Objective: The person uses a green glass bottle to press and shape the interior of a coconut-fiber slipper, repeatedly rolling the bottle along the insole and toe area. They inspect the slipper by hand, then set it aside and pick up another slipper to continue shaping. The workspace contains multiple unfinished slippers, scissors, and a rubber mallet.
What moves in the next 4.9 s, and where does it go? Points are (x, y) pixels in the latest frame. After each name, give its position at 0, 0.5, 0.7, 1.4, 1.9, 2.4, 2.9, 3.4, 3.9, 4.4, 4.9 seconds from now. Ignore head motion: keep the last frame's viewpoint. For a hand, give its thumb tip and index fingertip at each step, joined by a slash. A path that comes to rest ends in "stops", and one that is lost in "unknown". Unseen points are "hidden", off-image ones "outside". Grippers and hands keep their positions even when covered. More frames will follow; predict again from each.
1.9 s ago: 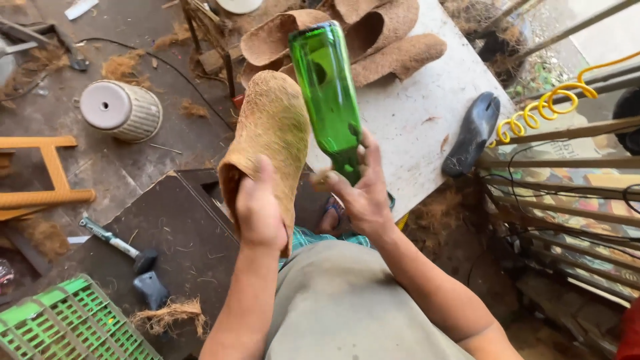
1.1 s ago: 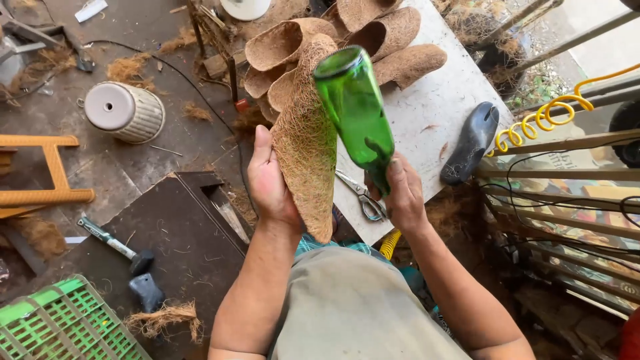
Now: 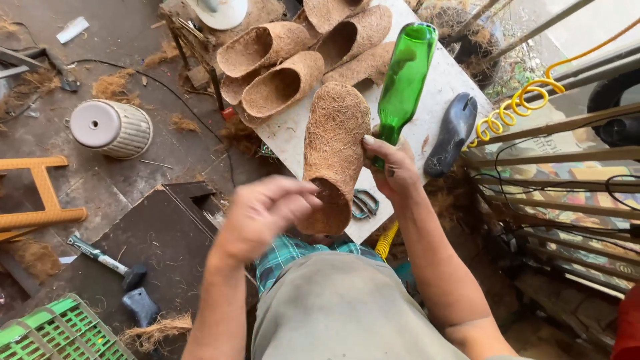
coconut-fiber slipper: (333, 155) (298, 155) (297, 150) (311, 161) (307, 149) (298, 151) (282, 147) (262, 138) (251, 122) (260, 96) (245, 92)
green glass bottle: (402, 88) (369, 109) (381, 110) (383, 95) (393, 150) (387, 148) (370, 139) stops
left hand: (308, 204)/(315, 181) (265, 106)/(252, 105) (254, 107)/(230, 118) (291, 192)/(289, 130) (295, 185)/(279, 130) (297, 181)/(284, 138) (287, 171)/(274, 133) (265, 157)/(259, 121) (250, 143)/(248, 105) (262, 141)/(234, 78) (240, 133)/(219, 84)
right hand: (361, 138)/(370, 133) (355, 173)/(348, 158) (353, 171)/(369, 159) (387, 141)/(404, 132) (400, 159)/(417, 154) (394, 141)/(399, 126) (302, 145)/(306, 144) (281, 136)/(282, 141) (264, 120)/(265, 114) (254, 120)/(258, 122) (257, 116)/(261, 123)

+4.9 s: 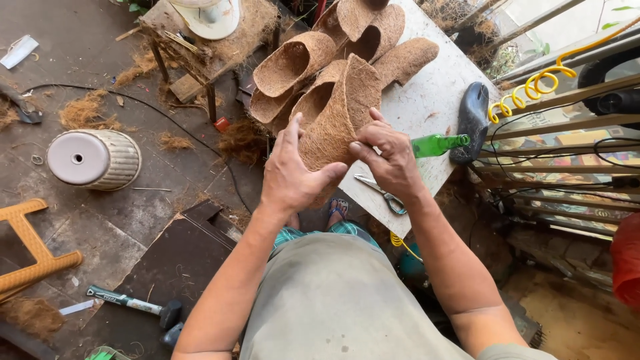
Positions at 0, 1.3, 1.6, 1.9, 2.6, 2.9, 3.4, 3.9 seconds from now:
coconut-fiber slipper: (335, 120) (339, 155) (332, 168) (341, 187) (332, 215) (332, 208) (302, 146) (354, 166)
left hand: (344, 163)/(299, 114) (348, 152)/(334, 118) (303, 130)/(347, 132) (323, 133)/(363, 147) (343, 152)/(377, 171) (344, 156)/(374, 165) (245, 121)/(269, 102) (302, 184)/(303, 161)
right hand: (348, 142)/(352, 148) (346, 156)/(349, 164) (372, 131)/(367, 123) (357, 119)/(358, 118) (361, 144)/(358, 137) (367, 138)/(367, 120) (343, 194)/(357, 148) (410, 149)/(420, 129)

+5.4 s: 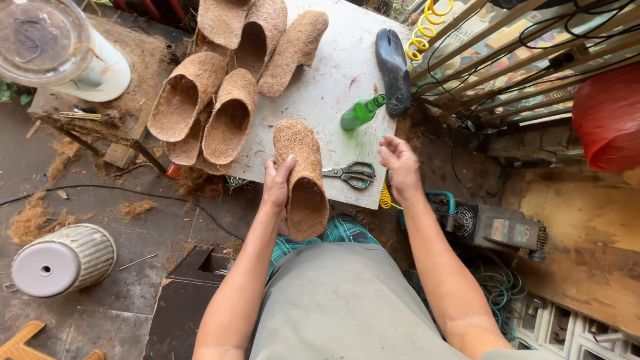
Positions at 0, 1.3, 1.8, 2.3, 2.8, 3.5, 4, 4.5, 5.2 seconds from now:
coconut-fiber slipper: (301, 178) (297, 203) (263, 272) (264, 333) outside outside (222, 310) (199, 317) (206, 315)
black shoe last: (393, 70) (397, 67) (448, 51) (250, 245) (251, 339) stops
left hand: (297, 154)/(287, 153) (281, 198)/(273, 197) (248, 293)/(245, 288) outside/(251, 358) outside outside (247, 358)/outside outside (243, 353)/outside
right hand: (379, 149)/(385, 134) (406, 81)/(414, 78) (466, 65)/(465, 47) (295, 239)/(285, 223) (271, 322)/(250, 319) (270, 357)/(241, 355) (230, 306)/(214, 298) (227, 303)/(211, 295) (286, 201)/(266, 195)

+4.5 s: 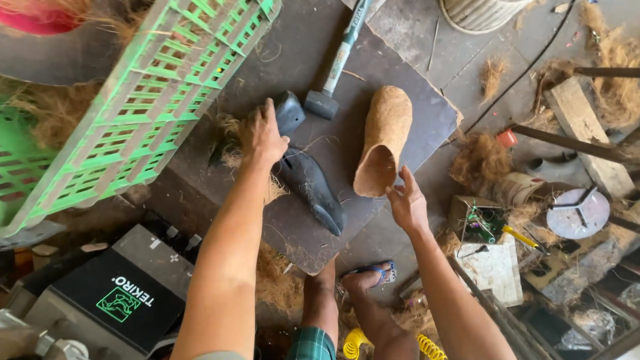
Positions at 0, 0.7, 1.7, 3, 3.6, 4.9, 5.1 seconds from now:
green glass bottle: outside outside outside (293, 66) stops
tuft of coconut fiber: (233, 148) (233, 148) (233, 148) (225, 210) outside outside outside
left hand: (287, 142)/(269, 101) (321, 192)/(314, 153) (325, 290)/(298, 263) (247, 241)/(236, 249) outside outside outside
right hand: (389, 191)/(404, 169) outside outside (274, 115)/(276, 90) outside outside outside

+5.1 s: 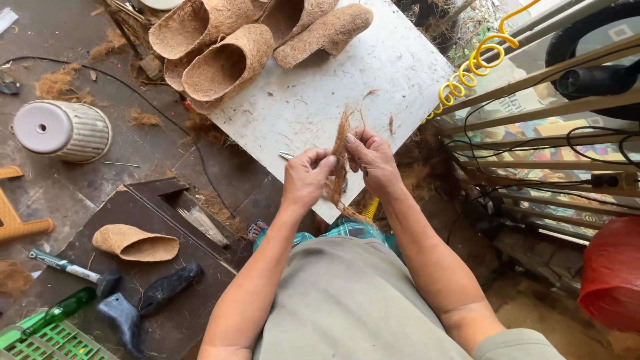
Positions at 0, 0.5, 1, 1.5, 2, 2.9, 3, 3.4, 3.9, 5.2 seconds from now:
tuft of coconut fiber: (340, 160) (350, 162) (352, 156) (358, 141) (350, 141) (372, 143) (373, 140) (394, 126) (369, 129) (380, 116)
left hand: (334, 159)/(335, 158) (344, 154)/(341, 154) (348, 152)/(347, 151) (330, 146)/(329, 146) (319, 137)/(319, 135) (357, 153)/(345, 150) (356, 151)/(344, 147) (346, 133)/(332, 130) (351, 146)/(347, 138) (272, 171)/(261, 160)
right hand: (345, 139)/(346, 142) (346, 149)/(348, 149) (359, 140)/(355, 149) (379, 130)/(374, 133) (367, 142)/(369, 140) (375, 151)/(378, 144) (379, 143)/(382, 141) (405, 126)/(406, 127) (400, 135)/(399, 130) (367, 57)/(367, 45)

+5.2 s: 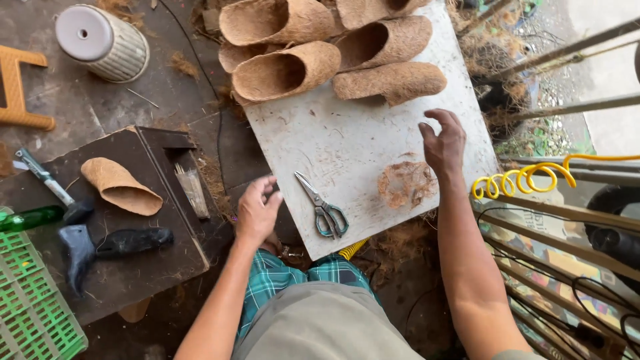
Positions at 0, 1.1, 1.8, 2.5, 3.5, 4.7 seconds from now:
pair of coconut-fiber slippers: (282, 46) (271, 31) outside (81, 74) outside outside
pair of coconut-fiber slippers: (238, 68) (238, 68) (238, 68) (220, 70) outside outside
left hand: (279, 195)/(273, 179) (247, 42)/(248, 38) outside (79, 96)/(71, 100) outside outside
right hand: (420, 125)/(425, 113) (286, 128)/(295, 121) (264, 111)/(273, 102) (194, 95)/(230, 80) outside outside

